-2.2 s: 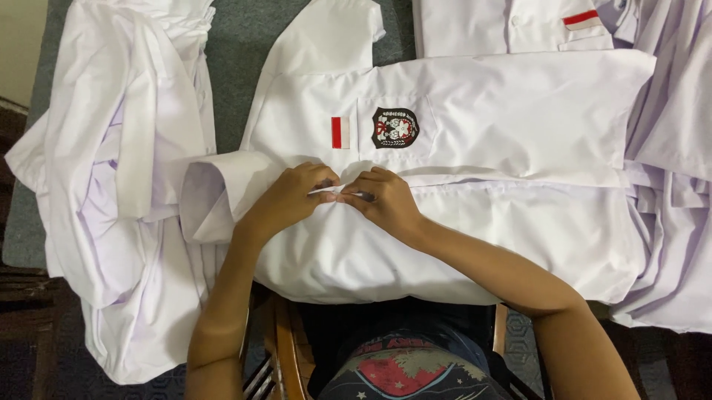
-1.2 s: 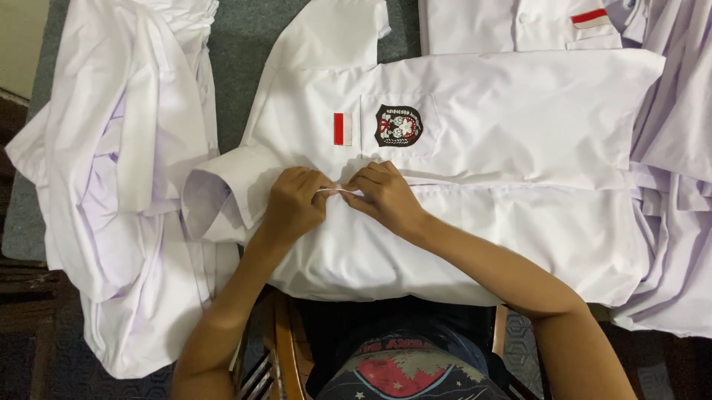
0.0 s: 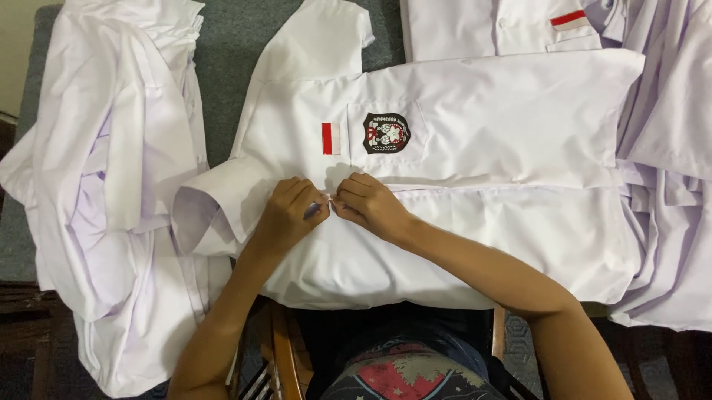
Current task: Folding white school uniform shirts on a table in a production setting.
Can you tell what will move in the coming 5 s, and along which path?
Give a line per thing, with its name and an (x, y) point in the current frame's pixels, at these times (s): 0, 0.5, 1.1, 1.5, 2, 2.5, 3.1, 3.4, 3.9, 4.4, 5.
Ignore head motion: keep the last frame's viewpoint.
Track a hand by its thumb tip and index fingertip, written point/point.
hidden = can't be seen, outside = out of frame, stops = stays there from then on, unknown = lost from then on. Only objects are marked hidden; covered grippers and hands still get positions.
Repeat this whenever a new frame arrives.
left hand: (325, 201)/(319, 207) (324, 200)/(322, 197) (324, 203)/(323, 201) (305, 190)/(314, 183) (312, 198)/(320, 165) (314, 196)/(319, 165) (384, 211)/(384, 195) (384, 189)/(382, 186) (377, 187)/(377, 191) (377, 186)/(374, 195) (381, 189)/(375, 198)
right hand: (333, 202)/(341, 206) (328, 199)/(330, 201) (335, 200)/(336, 199) (351, 206)/(345, 206) (451, 203)/(441, 192) (538, 200)/(531, 170) (456, 203)/(454, 197) (393, 207)/(395, 203) (390, 204)/(392, 204) stops

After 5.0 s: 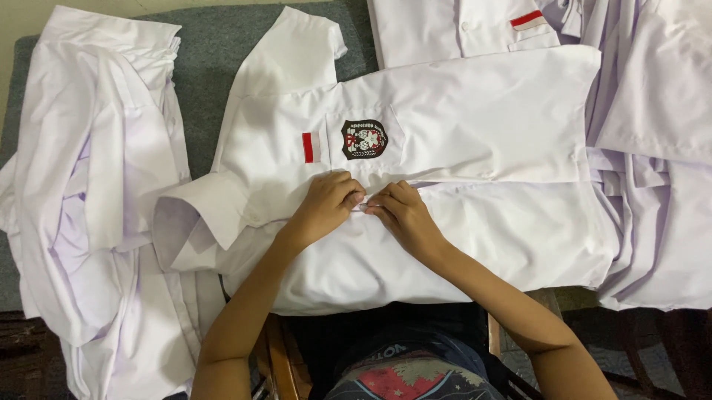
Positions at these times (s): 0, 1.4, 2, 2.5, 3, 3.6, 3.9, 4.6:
left hand: (361, 191)/(357, 200) (363, 205)/(365, 197) stops
right hand: (369, 208)/(371, 205) (372, 201)/(375, 202) (368, 199)/(372, 183) (370, 204)/(377, 204) (371, 205)/(379, 207) (372, 203)/(378, 202) stops

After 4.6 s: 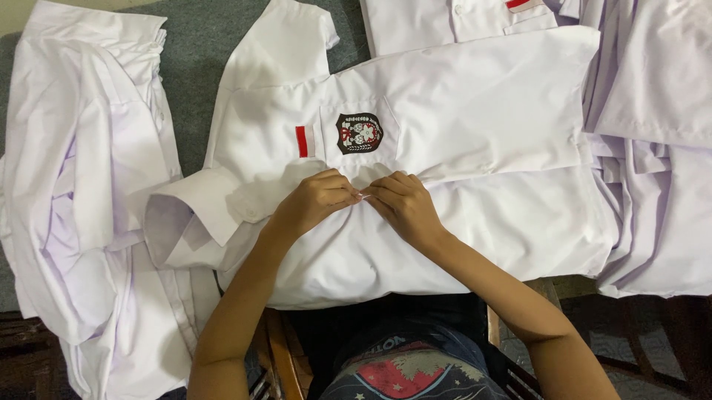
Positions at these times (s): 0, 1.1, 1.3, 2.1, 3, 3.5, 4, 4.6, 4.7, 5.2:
left hand: (358, 198)/(351, 202) (357, 193)/(353, 190) (358, 195)/(347, 197) (360, 198)/(352, 190) (354, 200)/(353, 193) (333, 198)/(338, 165) (308, 194)/(313, 165) (308, 196)/(317, 174) (306, 194)/(316, 174) (294, 185)/(314, 173)
right hand: (367, 194)/(368, 195) (365, 192)/(370, 195) (365, 193)/(372, 196) (364, 193)/(368, 197) (365, 196)/(374, 203) (398, 217)/(383, 195) (537, 171)/(532, 139) (557, 117)/(547, 118) (558, 131)/(561, 133) (512, 167)/(521, 163)

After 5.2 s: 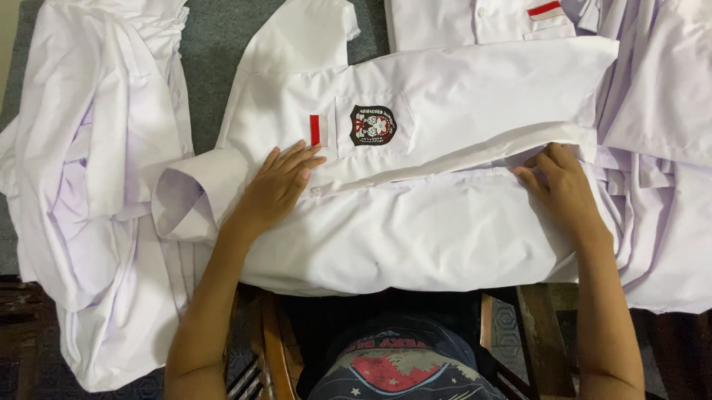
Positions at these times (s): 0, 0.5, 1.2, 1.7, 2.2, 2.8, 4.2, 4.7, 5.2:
left hand: (305, 170)/(325, 161) (305, 172)/(323, 156) (320, 185)/(319, 149) (323, 187)/(319, 149) (280, 158)/(307, 142) (276, 153)/(302, 139) (425, 174)/(421, 178) stops
right hand: (519, 171)/(528, 169) (528, 179)/(540, 180) (415, 206)/(412, 188) (389, 208)/(382, 190) (385, 219)/(377, 192) (471, 184)/(470, 172) (432, 191)/(436, 184) stops

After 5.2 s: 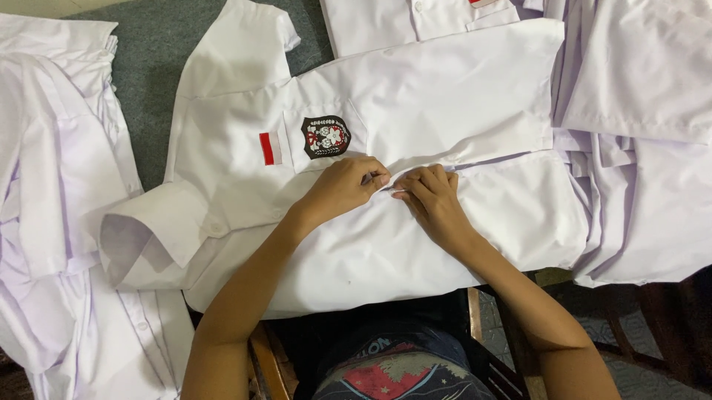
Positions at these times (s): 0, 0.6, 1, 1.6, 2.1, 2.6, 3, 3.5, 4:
left hand: (384, 180)/(384, 183) (384, 184)/(386, 186) (387, 195)/(389, 185) (388, 196)/(389, 185) (388, 191)/(388, 187) (387, 191)/(379, 192) (386, 189)/(375, 184) (381, 187)/(368, 197) (387, 196)/(376, 192)

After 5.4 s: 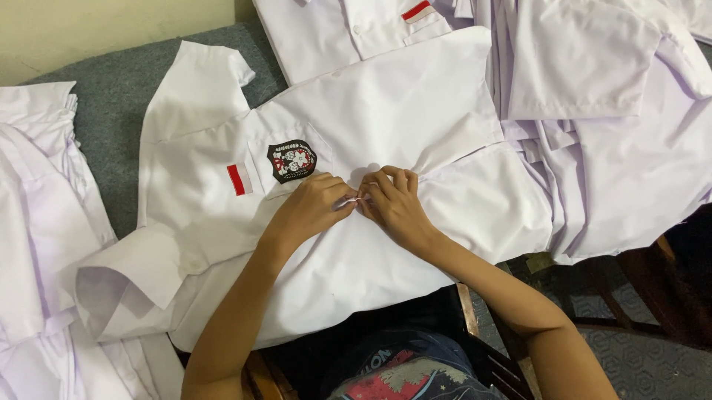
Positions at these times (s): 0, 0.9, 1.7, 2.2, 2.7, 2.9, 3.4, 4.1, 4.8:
left hand: (353, 204)/(351, 200) (355, 204)/(354, 200) (360, 203)/(362, 166) stops
right hand: (360, 197)/(364, 193) (364, 199)/(367, 196) (477, 135)/(472, 133) (516, 134)/(503, 133) (500, 141)/(514, 118) (510, 120)/(523, 113) (524, 143)/(526, 125) (502, 157)/(510, 139) (507, 146)/(518, 121)

